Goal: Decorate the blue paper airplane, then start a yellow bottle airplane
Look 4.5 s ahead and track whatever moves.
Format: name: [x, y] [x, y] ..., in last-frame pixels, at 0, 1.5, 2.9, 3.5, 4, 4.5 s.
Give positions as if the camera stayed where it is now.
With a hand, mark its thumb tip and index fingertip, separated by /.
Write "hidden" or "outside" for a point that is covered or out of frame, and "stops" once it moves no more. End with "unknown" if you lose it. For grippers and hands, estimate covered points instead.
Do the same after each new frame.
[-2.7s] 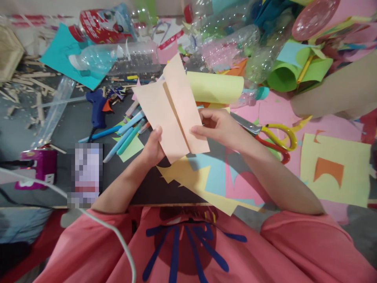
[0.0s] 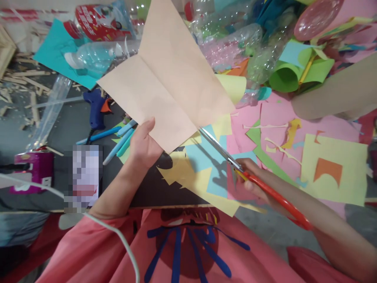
peach paper sheet: [167, 85] [176, 88] [193, 110] [190, 112] [193, 117] [198, 123]
scissors with red and yellow handles: [240, 169] [231, 170] [244, 182] [237, 176] [237, 175] [234, 173]
left hand: [155, 117]/[159, 99] [157, 120]/[162, 103] [181, 134]/[177, 114] [182, 134]/[176, 114] [185, 139]/[180, 121] [187, 143]/[185, 126]
right hand: [235, 172]/[230, 171] [225, 173]/[223, 178] [250, 194]/[231, 189] [236, 188]/[226, 182] [247, 188]/[225, 184] [244, 187]/[218, 177]

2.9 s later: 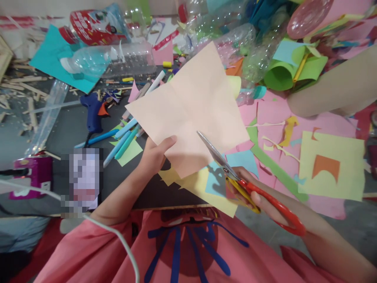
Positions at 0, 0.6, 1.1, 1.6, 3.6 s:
peach paper sheet: [188, 112] [185, 113] [189, 118] [194, 124] [197, 145]
scissors with red and yellow handles: [240, 181] [233, 176] [233, 175] [231, 173] [235, 177]
left hand: [177, 135]/[173, 116] [178, 135]/[172, 115] [181, 140]/[177, 122] [184, 144]/[181, 127] [183, 139]/[175, 120]
right hand: [246, 193]/[228, 188] [233, 187]/[224, 181] [244, 187]/[223, 183] [240, 186]/[216, 177] [238, 184]/[221, 179]

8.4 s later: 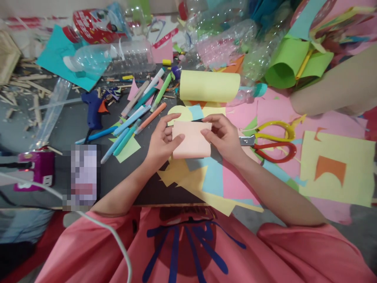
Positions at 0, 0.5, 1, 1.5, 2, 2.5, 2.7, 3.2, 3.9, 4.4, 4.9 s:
peach paper sheet: [191, 140] [190, 142] [190, 143] [190, 143] [191, 143] [190, 144] [190, 143] [190, 144] [189, 150] [190, 155] [184, 135]
left hand: [191, 136]/[180, 117] [190, 138]/[182, 128] [189, 139]/[182, 130] [186, 137]/[181, 131] [183, 134]/[186, 131] [185, 135]/[186, 131] [186, 134]/[186, 126] [185, 133]/[187, 130] [186, 135]/[188, 135] [190, 144]/[192, 135] [177, 128]/[162, 105]
right hand: [199, 129]/[202, 122] [196, 131]/[198, 126] [196, 131]/[198, 128] [196, 133]/[197, 128] [196, 131]/[198, 129] [195, 131]/[197, 131] [196, 132]/[198, 130] [196, 132]/[198, 131] [196, 135]/[200, 136] [194, 140]/[199, 144] [195, 137]/[203, 139]

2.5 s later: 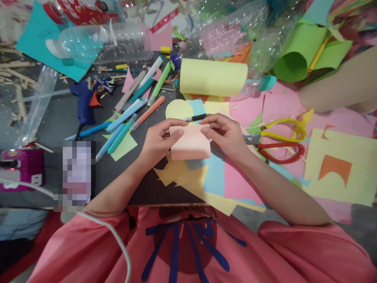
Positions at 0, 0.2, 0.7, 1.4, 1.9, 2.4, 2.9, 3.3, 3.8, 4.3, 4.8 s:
peach paper sheet: [190, 141] [190, 141] [190, 142] [189, 148] [190, 154] [184, 132] [192, 121] [195, 117] stops
left hand: [185, 132]/[187, 128] [186, 131]/[186, 122] [185, 129]/[187, 127] [186, 132]/[189, 132] [191, 141]/[193, 132] [177, 124]/[160, 98] [178, 125]/[164, 101] [179, 123]/[171, 122] [175, 123]/[180, 120] [179, 130]/[178, 110] [179, 129]/[178, 111]
right hand: [197, 128]/[198, 127] [197, 128]/[199, 127] [198, 129]/[199, 127] [197, 132]/[202, 133] [194, 138]/[200, 142] [196, 134]/[204, 137] [204, 124]/[213, 129] [206, 122]/[214, 126] [209, 121]/[215, 125] stops

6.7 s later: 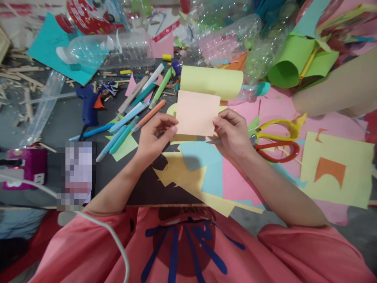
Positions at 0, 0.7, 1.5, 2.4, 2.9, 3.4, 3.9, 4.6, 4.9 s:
peach paper sheet: [197, 114] [197, 114] [191, 121] [194, 119] [194, 128] [193, 128] [192, 124] [188, 121] [201, 131]
left hand: [179, 127]/[177, 126] [182, 129]/[180, 129] [175, 125]/[175, 121] [182, 132]/[174, 109] [196, 156]/[193, 119] [193, 148]/[190, 119] [188, 136]/[182, 116] [179, 138]/[155, 95] [184, 139]/[184, 142]
right hand: [209, 120]/[218, 123] [208, 120]/[217, 124] [205, 124]/[210, 129] [203, 124]/[210, 131] [197, 131]/[207, 137] [197, 133]/[204, 136] [197, 132]/[202, 137] [212, 126]/[220, 130] [219, 109]/[223, 115]

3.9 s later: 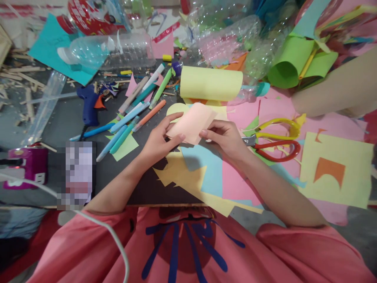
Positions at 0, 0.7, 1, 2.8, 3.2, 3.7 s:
peach paper sheet: [192, 124] [188, 121] [201, 131] [174, 127] [177, 129] [174, 128]
left hand: [188, 136]/[182, 116] [179, 138]/[155, 95] [183, 139]/[184, 142] [169, 134]/[170, 116] [173, 136]/[174, 119] [171, 139]/[169, 116]
right hand: [197, 132]/[201, 137] [212, 126]/[220, 130] [219, 109]/[223, 115] unknown

